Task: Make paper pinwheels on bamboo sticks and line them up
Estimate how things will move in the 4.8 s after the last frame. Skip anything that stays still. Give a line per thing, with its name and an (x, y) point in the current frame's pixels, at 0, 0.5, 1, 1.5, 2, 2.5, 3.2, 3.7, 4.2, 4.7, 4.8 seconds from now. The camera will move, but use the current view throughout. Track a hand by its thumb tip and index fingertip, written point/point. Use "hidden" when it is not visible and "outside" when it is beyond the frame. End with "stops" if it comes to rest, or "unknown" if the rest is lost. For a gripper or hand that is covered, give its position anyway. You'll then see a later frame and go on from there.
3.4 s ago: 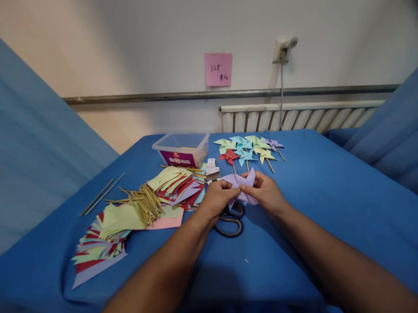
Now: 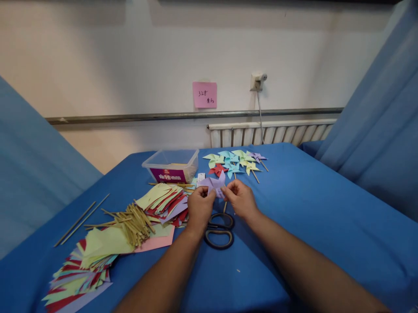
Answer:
left hand: (214, 190)/(213, 193) (218, 195)/(219, 197) (218, 194)/(216, 198) (217, 194)/(215, 199) (217, 192)/(215, 198) (220, 189)/(216, 196) (220, 190)/(218, 196) (221, 191)/(219, 192) (222, 192)/(221, 193) (223, 193)/(222, 196) (223, 193)/(222, 196)
right hand: (222, 186)/(227, 191) (217, 192)/(221, 196) (219, 192)/(218, 195) (219, 195)/(218, 197) (219, 193)/(219, 196) (227, 190)/(224, 192) (226, 191)/(223, 194) (226, 191)/(224, 195) (222, 191)/(224, 181) (222, 192)/(223, 190) (222, 192)/(223, 189)

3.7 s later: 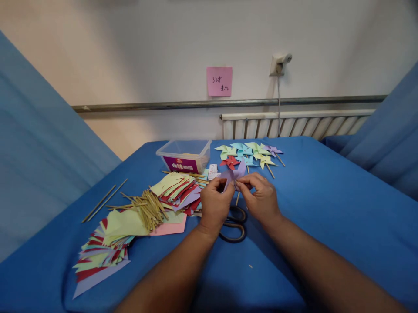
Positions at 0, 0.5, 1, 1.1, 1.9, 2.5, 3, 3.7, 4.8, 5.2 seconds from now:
purple paper pinwheel: (233, 176) (234, 176) (233, 178) (233, 178) (237, 176) (242, 177) (240, 187) (224, 171) (230, 180) (224, 177)
bamboo stick: (238, 197) (238, 197) (238, 197) (238, 197) (238, 197) (238, 197) (237, 198) (236, 198) (237, 180) (240, 191)
left hand: (234, 182)/(231, 183) (235, 183)/(233, 184) (235, 184)/(234, 188) (235, 184)/(234, 187) (238, 183)/(236, 184) (239, 186)/(235, 179) (234, 191)/(240, 186) (227, 175)/(224, 175) (236, 184)/(233, 184) (228, 181)/(226, 182)
right hand: (239, 183)/(237, 186) (236, 182)/(238, 172) (235, 183)/(236, 181) (235, 183)/(236, 180) (237, 181)/(237, 176) (240, 178)/(240, 176) (236, 184)/(237, 185) (235, 193)/(236, 194) (237, 185)/(230, 183) (235, 186)/(232, 181)

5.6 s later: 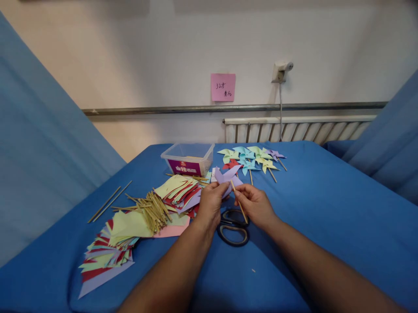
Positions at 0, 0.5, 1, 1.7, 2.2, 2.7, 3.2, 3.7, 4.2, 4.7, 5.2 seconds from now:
left hand: (231, 183)/(229, 186) (232, 185)/(232, 188) (234, 185)/(233, 190) (235, 185)/(234, 191) (235, 185)/(234, 193) (236, 184)/(236, 192) (236, 184)/(237, 190) (235, 184)/(236, 189) stops

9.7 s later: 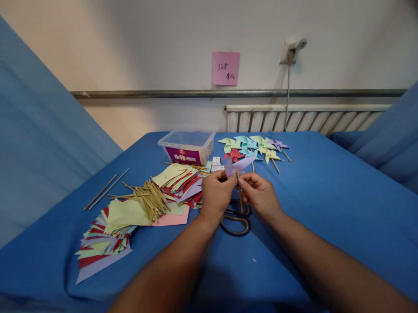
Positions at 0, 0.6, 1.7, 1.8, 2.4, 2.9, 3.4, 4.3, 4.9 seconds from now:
purple paper pinwheel: (237, 168) (237, 168) (241, 169) (240, 168) (239, 167) (237, 168) (238, 168) (246, 178) (247, 178)
bamboo stick: (240, 194) (241, 194) (244, 194) (243, 194) (244, 195) (244, 196) (242, 195) (246, 203) (249, 202)
left hand: (237, 174)/(235, 183) (237, 174)/(233, 186) (238, 174)/(236, 183) (238, 174)/(236, 183) (238, 172)/(232, 183) (238, 173)/(235, 180) (242, 178)/(240, 175) (248, 183)/(246, 182) (250, 182)/(246, 181)
right hand: (237, 178)/(239, 184) (237, 178)/(240, 185) (239, 178)/(242, 185) (239, 178)/(242, 185) (239, 180)/(240, 186) (237, 178)/(240, 185) (236, 182)/(240, 185) (243, 177)/(241, 173) (244, 175)/(241, 173)

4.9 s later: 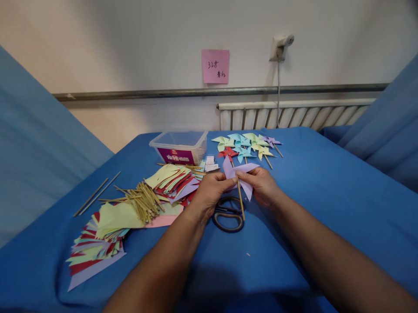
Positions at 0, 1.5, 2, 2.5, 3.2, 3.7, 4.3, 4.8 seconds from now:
purple paper pinwheel: (238, 176) (235, 175) (235, 176) (234, 174) (233, 173) (222, 165) (223, 163) (232, 156)
bamboo stick: (241, 199) (238, 197) (239, 198) (239, 197) (237, 195) (232, 182) (233, 180) (240, 184)
left hand: (241, 180)/(238, 179) (237, 177)/(234, 178) (237, 177)/(234, 180) (238, 178)/(235, 178) (237, 179)/(235, 178) (226, 168)/(223, 171) (224, 166)/(224, 170) (217, 160)/(214, 156)
right hand: (235, 174)/(233, 172) (233, 178)/(231, 171) (234, 178)/(230, 171) (234, 177)/(230, 170) (233, 177)/(230, 171) (227, 180)/(233, 185) (228, 176)/(235, 184) (233, 173)/(233, 180)

